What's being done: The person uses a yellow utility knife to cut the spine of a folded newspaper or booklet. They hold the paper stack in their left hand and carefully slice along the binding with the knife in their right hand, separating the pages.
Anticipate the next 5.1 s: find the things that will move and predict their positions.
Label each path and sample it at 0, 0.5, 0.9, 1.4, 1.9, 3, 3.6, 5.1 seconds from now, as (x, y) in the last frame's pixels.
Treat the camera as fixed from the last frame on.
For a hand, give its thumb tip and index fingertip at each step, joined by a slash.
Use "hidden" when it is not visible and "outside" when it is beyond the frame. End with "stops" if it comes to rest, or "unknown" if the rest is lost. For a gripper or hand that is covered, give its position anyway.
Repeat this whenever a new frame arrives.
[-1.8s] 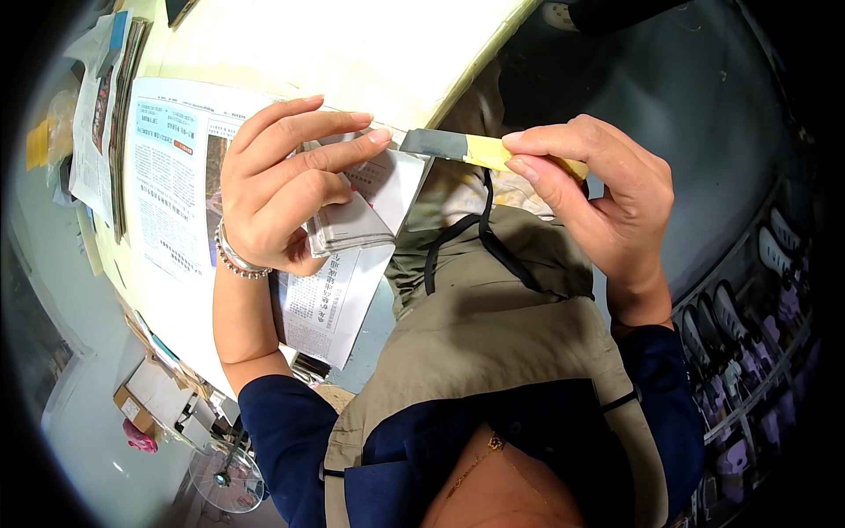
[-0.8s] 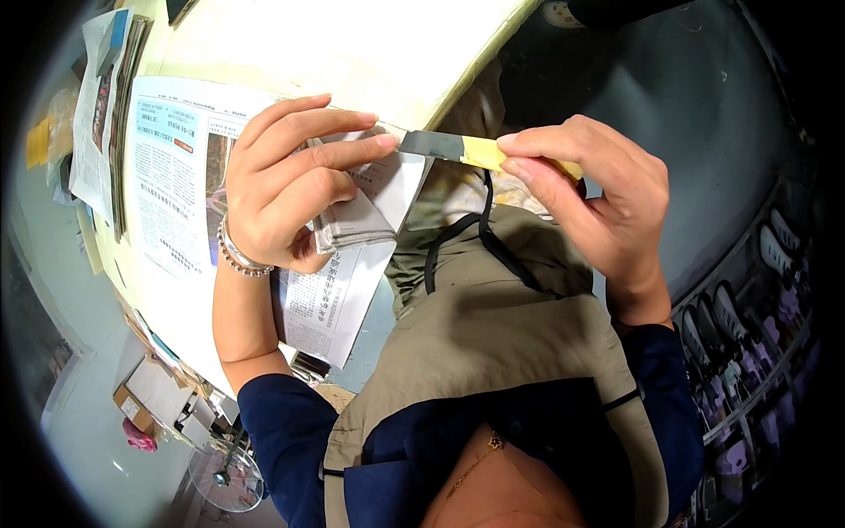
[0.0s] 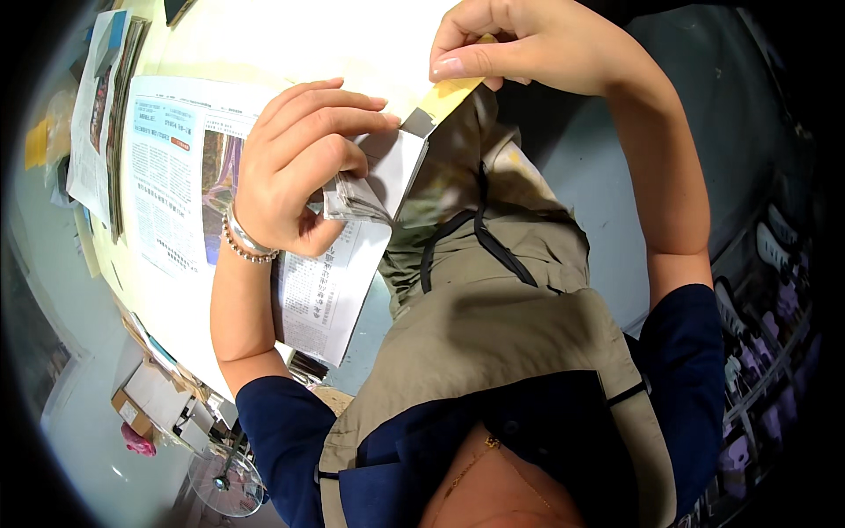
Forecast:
yellow utility knife: (452, 92) (452, 115) (420, 192) (371, 349) (458, 245) (502, 146) (503, 148) (486, 146)
folded newspaper stack: (323, 228) (321, 233) (315, 248) (301, 260) (305, 248) (317, 239) (325, 233) (321, 229)
left hand: (341, 196)/(340, 167) (346, 194)/(344, 162) (331, 192)/(335, 162) (298, 145)/(280, 145) (319, 161)/(301, 160) (325, 188)/(315, 162) (321, 200)/(322, 175) (341, 209)/(327, 186)
right hand: (438, 71)/(449, 78) (448, 92)/(451, 97) (421, 180)/(422, 172) (363, 366)/(361, 352) (481, 243)/(469, 228) (528, 150)/(524, 133) (529, 150)/(525, 134) (521, 150)/(512, 134)

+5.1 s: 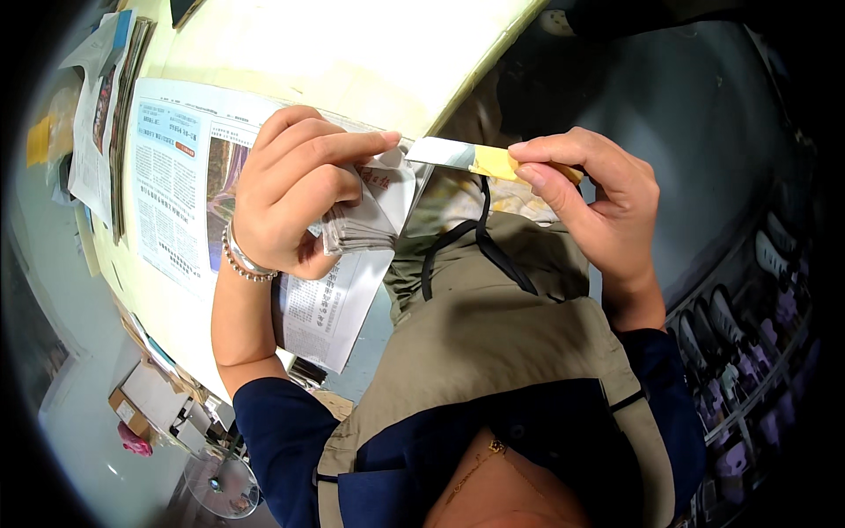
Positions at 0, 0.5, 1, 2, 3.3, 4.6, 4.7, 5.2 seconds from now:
yellow utility knife: (492, 161) (503, 155) (493, 139) (465, 100) (450, 129) (492, 221) (523, 162) (509, 153)
folded newspaper stack: (327, 240) (325, 239) (326, 238) (327, 236) (321, 252) (310, 256) (310, 253) (318, 240)
left hand: (348, 221)/(334, 198) (347, 225)/(333, 196) (352, 228)/(329, 197) (351, 215)/(337, 194) (347, 192)/(369, 165) (304, 169)/(286, 163) (291, 170)/(276, 165) (313, 178)/(300, 179)

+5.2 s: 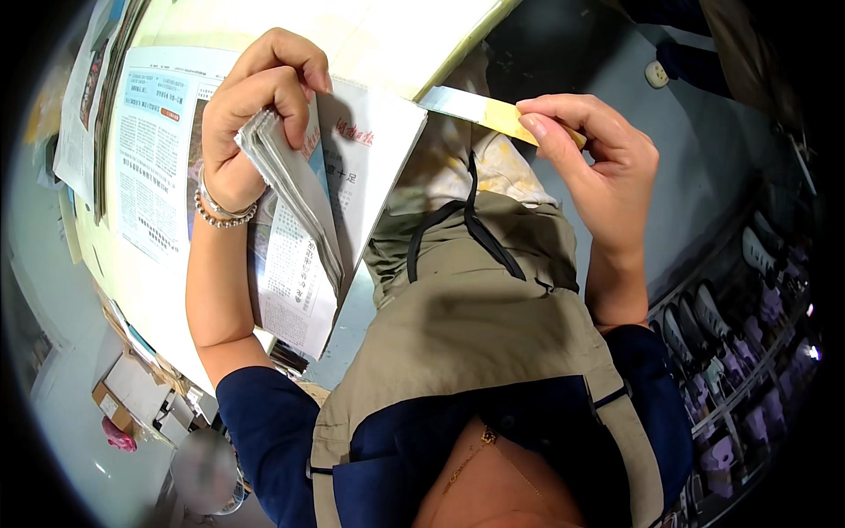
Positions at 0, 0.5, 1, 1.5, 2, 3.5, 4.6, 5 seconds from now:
yellow utility knife: (502, 117) (502, 122) (514, 120) (480, 145) (514, 125) (509, 127) (496, 127) (499, 117)
left hand: (300, 134)/(285, 139) (305, 134)/(291, 140) (307, 140)/(293, 140) (312, 148)/(295, 142) (306, 149)/(333, 125) (306, 164)/(319, 140) (324, 152)/(313, 156) (338, 155)/(317, 160)
right hand: (531, 116)/(524, 105) (530, 122)/(528, 112) (541, 123)/(539, 112) (507, 147)/(505, 134) (541, 126)/(541, 115) (536, 133)/(536, 121) (523, 132)/(523, 114) (524, 123)/(527, 105)

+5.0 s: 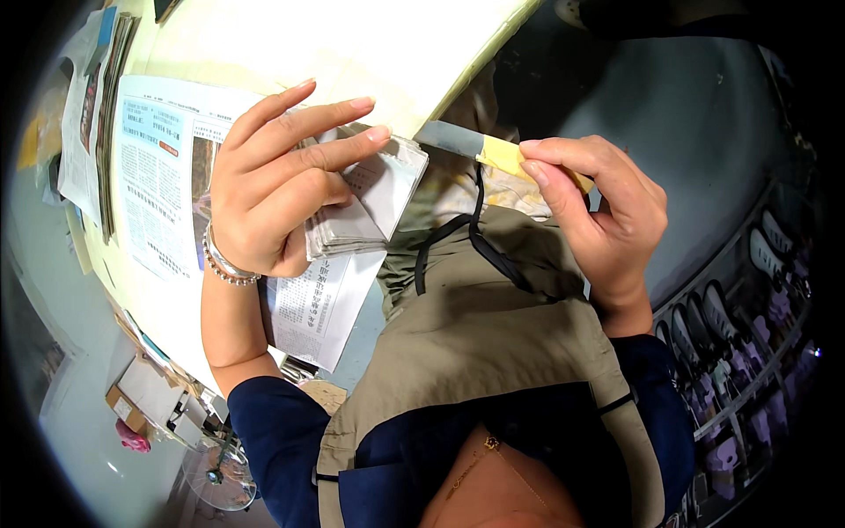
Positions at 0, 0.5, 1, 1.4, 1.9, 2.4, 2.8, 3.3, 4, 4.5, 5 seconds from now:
yellow utility knife: (502, 154) (492, 163) (489, 150) (482, 145) (480, 119) (451, 135) (413, 229) (371, 345) (503, 172) (474, 189) (500, 159)
folded newspaper stack: (317, 238) (319, 239) (319, 238) (319, 237) (318, 237) (317, 240) (307, 255) (290, 265) (312, 247) stops
left hand: (338, 198)/(318, 202) (345, 198)/(323, 202) (347, 206)/(319, 208) (345, 202)/(321, 200) (357, 210)/(327, 190) (362, 236)/(326, 182) (316, 200)/(323, 178) (273, 192)/(265, 161) (296, 199)/(334, 171) (310, 200)/(316, 185) (311, 208)/(331, 180)
right hand: (528, 159)/(532, 144) (519, 165)/(524, 151) (516, 151)/(517, 140) (521, 137)/(511, 123) (503, 101)/(498, 95) (455, 116)/(455, 107) (415, 217)/(414, 205) (364, 356)/(366, 343) (527, 179)/(522, 159) (500, 196)/(499, 182) (528, 167)/(526, 153)

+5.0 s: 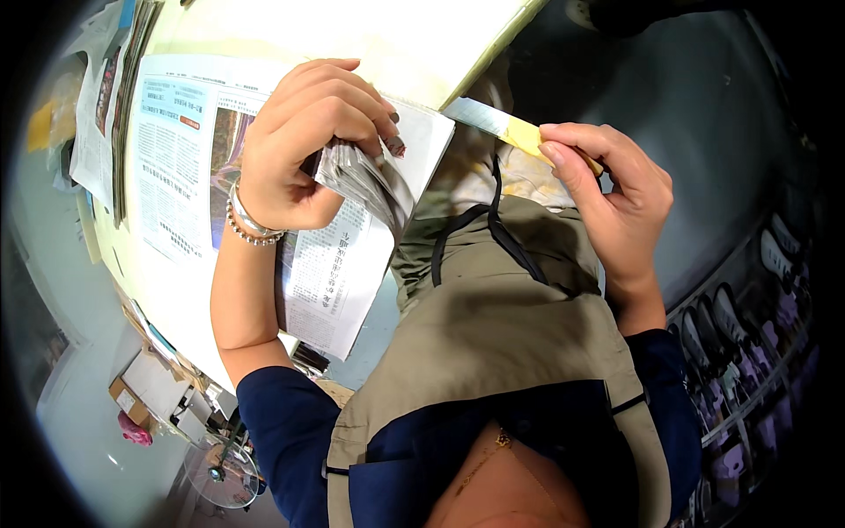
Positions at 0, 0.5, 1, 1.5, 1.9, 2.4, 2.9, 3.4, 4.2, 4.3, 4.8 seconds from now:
yellow utility knife: (523, 135) (523, 139) (509, 158) (507, 153) (506, 153) (511, 125) (480, 82) (466, 97) (374, 306) (375, 305) (375, 333)
folded newspaper stack: (335, 218) (341, 217) (338, 213) (336, 211) (335, 210) (334, 211) (341, 209) (341, 218) (309, 254) (311, 251) (306, 257)
left hand: (335, 177)/(359, 148) (336, 175)/(361, 137) (353, 179)/(341, 159) (370, 188)/(338, 165) (373, 190)/(339, 164) (376, 186)/(350, 163) (373, 181)/(360, 152) (365, 183)/(370, 141) (260, 121)/(283, 116) (241, 133)/(277, 120) (297, 125)/(297, 103)
right hand: (549, 142)/(548, 128) (547, 148)/(547, 134) (530, 170)/(536, 151) (527, 166)/(535, 146) (526, 164)/(534, 147) (548, 115)/(534, 110) (492, 52)/(501, 55) (467, 75)/(479, 76) (363, 313)/(365, 302) (357, 318)/(361, 308) (366, 338)/(368, 331)

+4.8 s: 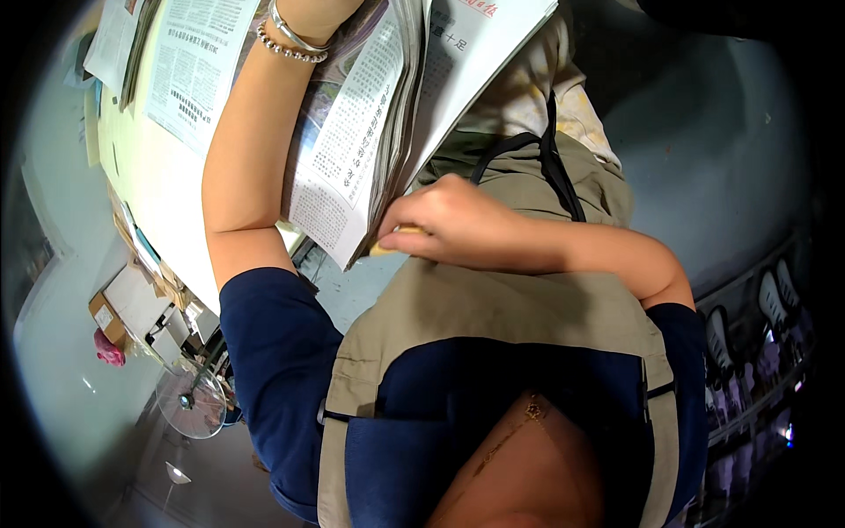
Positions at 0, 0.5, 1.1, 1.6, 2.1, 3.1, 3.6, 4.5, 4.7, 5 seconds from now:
yellow utility knife: (396, 240) (597, 97) (616, 62) (590, 71) (614, 63) (610, 61) (618, 51) (633, 54) (633, 47) (630, 23)
folded newspaper stack: (354, 106) (373, 80) (406, 50) (403, 58) (414, 62) stops
left hand: outside outside outside (414, 25)/(405, 6) (466, 43)/(424, 6) (443, 19)/(427, 20) (434, 23)/(433, 19) (424, 22)/(434, 18) stops
right hand: (386, 243)/(388, 238) (623, 105)/(621, 90) (637, 72)/(636, 60) (612, 85)/(614, 69) (631, 79)/(638, 60) (625, 78)/(637, 62) (637, 70)/(645, 53) (653, 69)/(662, 52) (653, 66)/(662, 48) (661, 48)/(666, 25)

